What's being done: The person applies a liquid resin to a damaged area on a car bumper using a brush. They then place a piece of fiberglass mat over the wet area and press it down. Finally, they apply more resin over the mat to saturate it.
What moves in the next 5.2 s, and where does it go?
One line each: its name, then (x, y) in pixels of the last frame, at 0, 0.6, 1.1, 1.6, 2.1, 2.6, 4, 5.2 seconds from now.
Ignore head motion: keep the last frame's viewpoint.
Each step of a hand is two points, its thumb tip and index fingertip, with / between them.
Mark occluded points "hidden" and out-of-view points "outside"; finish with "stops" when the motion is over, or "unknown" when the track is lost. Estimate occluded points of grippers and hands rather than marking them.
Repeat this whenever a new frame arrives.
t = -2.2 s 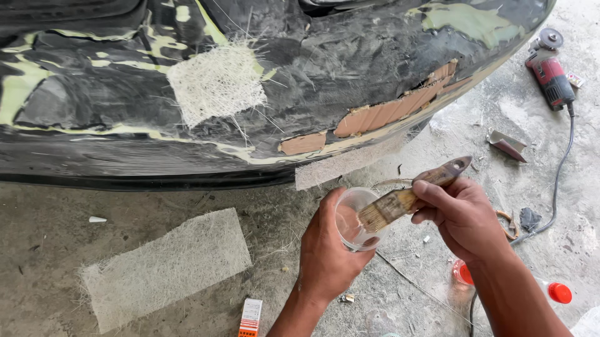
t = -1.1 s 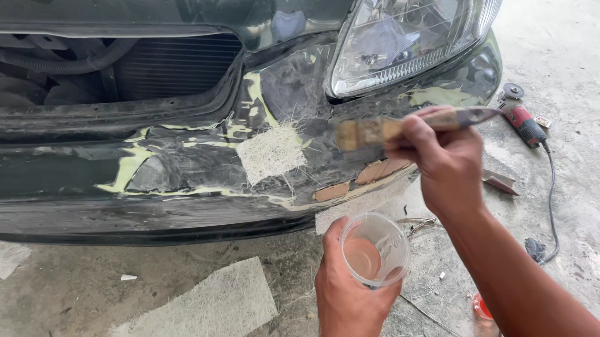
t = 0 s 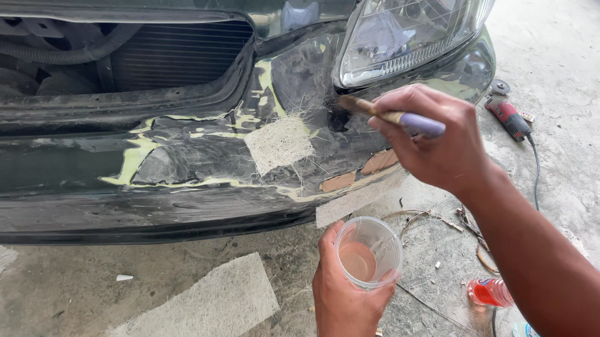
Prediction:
wooden-handled paintbrush: (389, 115) (407, 102) (385, 102) (408, 105) (451, 112) (394, 240) (430, 123) (513, 110)
clear plastic resin cup: (367, 253) (366, 255) (327, 198) (318, 203) (353, 255) (376, 248) (377, 239) (378, 246)
left hand: (394, 275)/(341, 223) (392, 280)/(343, 223) (363, 222)/(312, 168) (348, 224)/(300, 176) (378, 282)/(336, 224) (391, 274)/(360, 218) (406, 260)/(351, 209) (405, 269)/(355, 216)
right hand: (373, 120)/(377, 112) (384, 102)/(395, 105) (362, 106)/(372, 100) (383, 103)/(394, 105) (421, 114)/(434, 116) (383, 246)/(389, 243) (400, 127)/(414, 121) (490, 106)/(500, 105)

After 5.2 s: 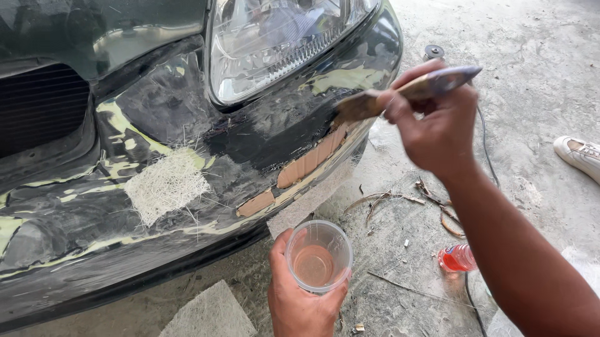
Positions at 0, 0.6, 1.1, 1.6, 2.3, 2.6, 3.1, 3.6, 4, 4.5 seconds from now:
wooden-handled paintbrush: (403, 95) (346, 234) (361, 212) (366, 200) (357, 190) (314, 137) (323, 126) (376, 126) (370, 178) (342, 216)
clear plastic resin cup: (318, 257) (331, 252) (331, 246) (323, 239) (312, 238) (298, 246) (285, 269) (295, 272) (291, 278) (286, 295)
left hand: (348, 275)/(290, 231) (357, 269)/(309, 225) (354, 265)/(306, 221) (353, 252)/(296, 215) (342, 250)/(283, 213) (333, 259)/(266, 220) (318, 282)/(256, 240) (328, 290)/(265, 245) (325, 294)/(258, 252) (323, 308)/(244, 267)
right hand: (382, 94)/(390, 92) (337, 247)/(346, 247) (350, 216)/(360, 218) (372, 190)/(373, 195) (361, 180)/(369, 187) (302, 132)/(307, 136) (299, 123)/(311, 123) (358, 122)/(370, 121) (363, 180)/(376, 174) (333, 221)/(346, 220)

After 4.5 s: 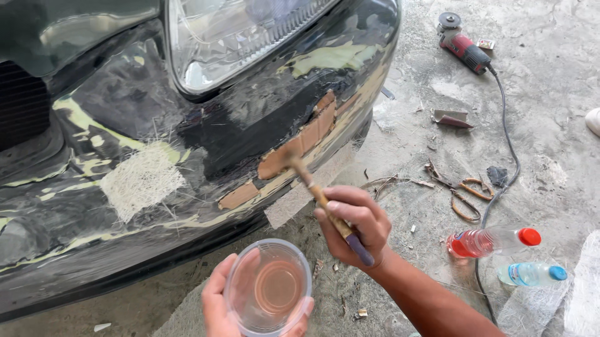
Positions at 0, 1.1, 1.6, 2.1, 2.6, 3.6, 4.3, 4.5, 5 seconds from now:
wooden-handled paintbrush: (326, 206) (396, 128) (382, 135) (362, 167) (302, 235) (348, 192) (374, 163) (398, 138) (395, 139)
clear plastic resin cup: (271, 287) (271, 276) (275, 276) (249, 283) (209, 305) (201, 306) (215, 292) (231, 291) (258, 281)
left hand: (308, 300)/(230, 259) (304, 286)/(236, 255) (310, 289)/(240, 251) (285, 294)/(215, 260) (252, 314)/(168, 283) (237, 314)/(160, 287) (242, 307)/(184, 269) (237, 304)/(199, 271) (288, 297)/(224, 253)
right hand: (317, 212)/(330, 211) (391, 128)/(406, 127) (368, 135)/(383, 132) (352, 172)/(367, 172) (295, 241)/(307, 239) (339, 195)/(350, 192) (365, 164)/(374, 163) (391, 135)/(400, 138) (386, 137)/(397, 137)

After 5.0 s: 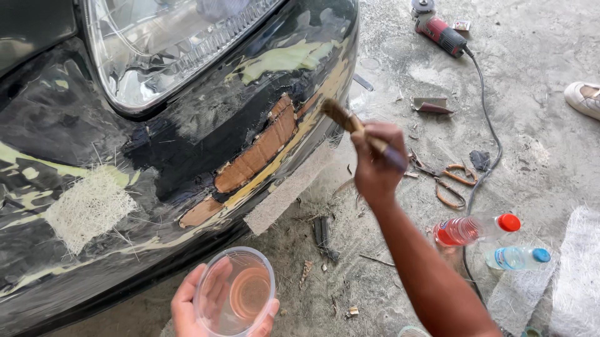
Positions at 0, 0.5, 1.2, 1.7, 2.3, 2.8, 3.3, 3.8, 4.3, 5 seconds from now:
wooden-handled paintbrush: (363, 135) (332, 247) (352, 191) (381, 86) (369, 110) (349, 152) (358, 154) (300, 214) (232, 276) (226, 283)
clear plastic resin cup: (237, 292) (304, 263) (310, 236) (314, 200) (311, 237) (303, 250) (246, 284) (167, 336) outside outside
left hand: (267, 307)/(200, 267) (327, 282)/(283, 235) (336, 249)/(286, 212) (352, 213)/(278, 175) (346, 250)/(277, 211) (337, 262)/(267, 223) (237, 298)/(207, 263) outside/(130, 316) outside outside
right hand: (354, 134)/(365, 133) (318, 259)/(324, 250) (346, 192)/(350, 187) (372, 86)/(385, 80) (350, 113)/(360, 107) (337, 159)/(349, 151) (350, 157)/(362, 153) (293, 218)/(305, 213) (220, 281)/(234, 275) (217, 283)/(223, 284)

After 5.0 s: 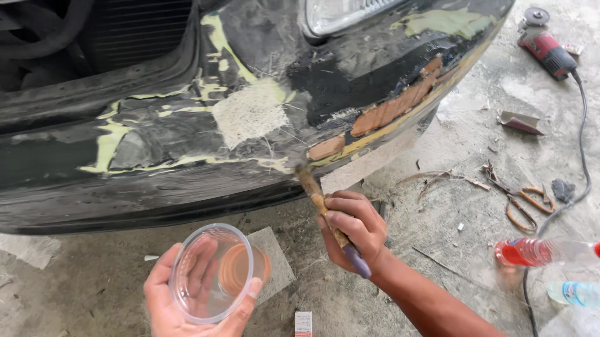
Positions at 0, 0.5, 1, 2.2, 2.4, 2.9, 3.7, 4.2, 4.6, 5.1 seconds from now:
wooden-handled paintbrush: (330, 219) (352, 198) (345, 200) (354, 198) (345, 212) (197, 131) (182, 111) (331, 219) (320, 234) (385, 155)
clear plastic resin cup: (217, 272) (231, 262) (239, 257) (238, 254) (243, 255) (266, 253) (282, 251) (298, 249) (317, 244) (323, 213)
small square fiberglass mat: (249, 112) (249, 112) (249, 112) (249, 112) (249, 112) (234, 125) (211, 145) (209, 139) stops
left hand: (254, 285)/(179, 251) (266, 277)/(195, 240) (274, 268)/(206, 233) (274, 268)/(205, 231) (278, 268)/(211, 230) (294, 275)/(243, 224) (309, 274)/(262, 220) (324, 272)/(279, 214) (338, 266)/(297, 210) (359, 233)/(291, 183)
right hand: (319, 218)/(329, 219) (343, 190)/(341, 200) (336, 203)/(346, 201) (344, 198)/(353, 199) (334, 215)/(340, 208) (178, 133)/(188, 134) (169, 99)/(179, 110) (312, 234)/(321, 230) (317, 239)/(318, 237) (394, 148)/(389, 147)

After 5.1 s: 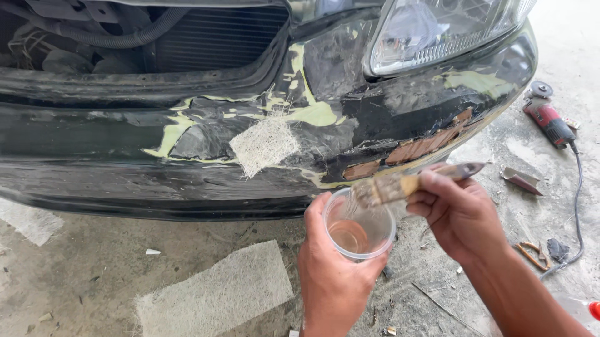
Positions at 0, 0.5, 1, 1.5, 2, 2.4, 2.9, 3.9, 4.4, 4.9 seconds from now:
wooden-handled paintbrush: (414, 183) (425, 139) (414, 109) (392, 210) (352, 228) (365, 229) (363, 237) (469, 192) (490, 181) (524, 158)
clear plastic resin cup: (357, 226) (341, 218) (308, 241) (289, 253) (287, 257) (283, 259) (289, 258) hidden hidden hidden
left hand: (388, 248)/(330, 194) (378, 233)/(308, 186) (343, 262)/(278, 211) (324, 271)/(258, 225) (323, 275)/(258, 227) (319, 276)/(253, 229) (321, 276)/(259, 227) unknown
right hand: (424, 178)/(419, 177) (404, 134)/(415, 135) (396, 106)/(406, 105) (379, 206)/(393, 207) (343, 228)/(352, 231) (359, 224)/(367, 233) (352, 237)/(362, 237) (465, 192)/(473, 192) (481, 180)/(493, 179) (512, 160)/(526, 157)

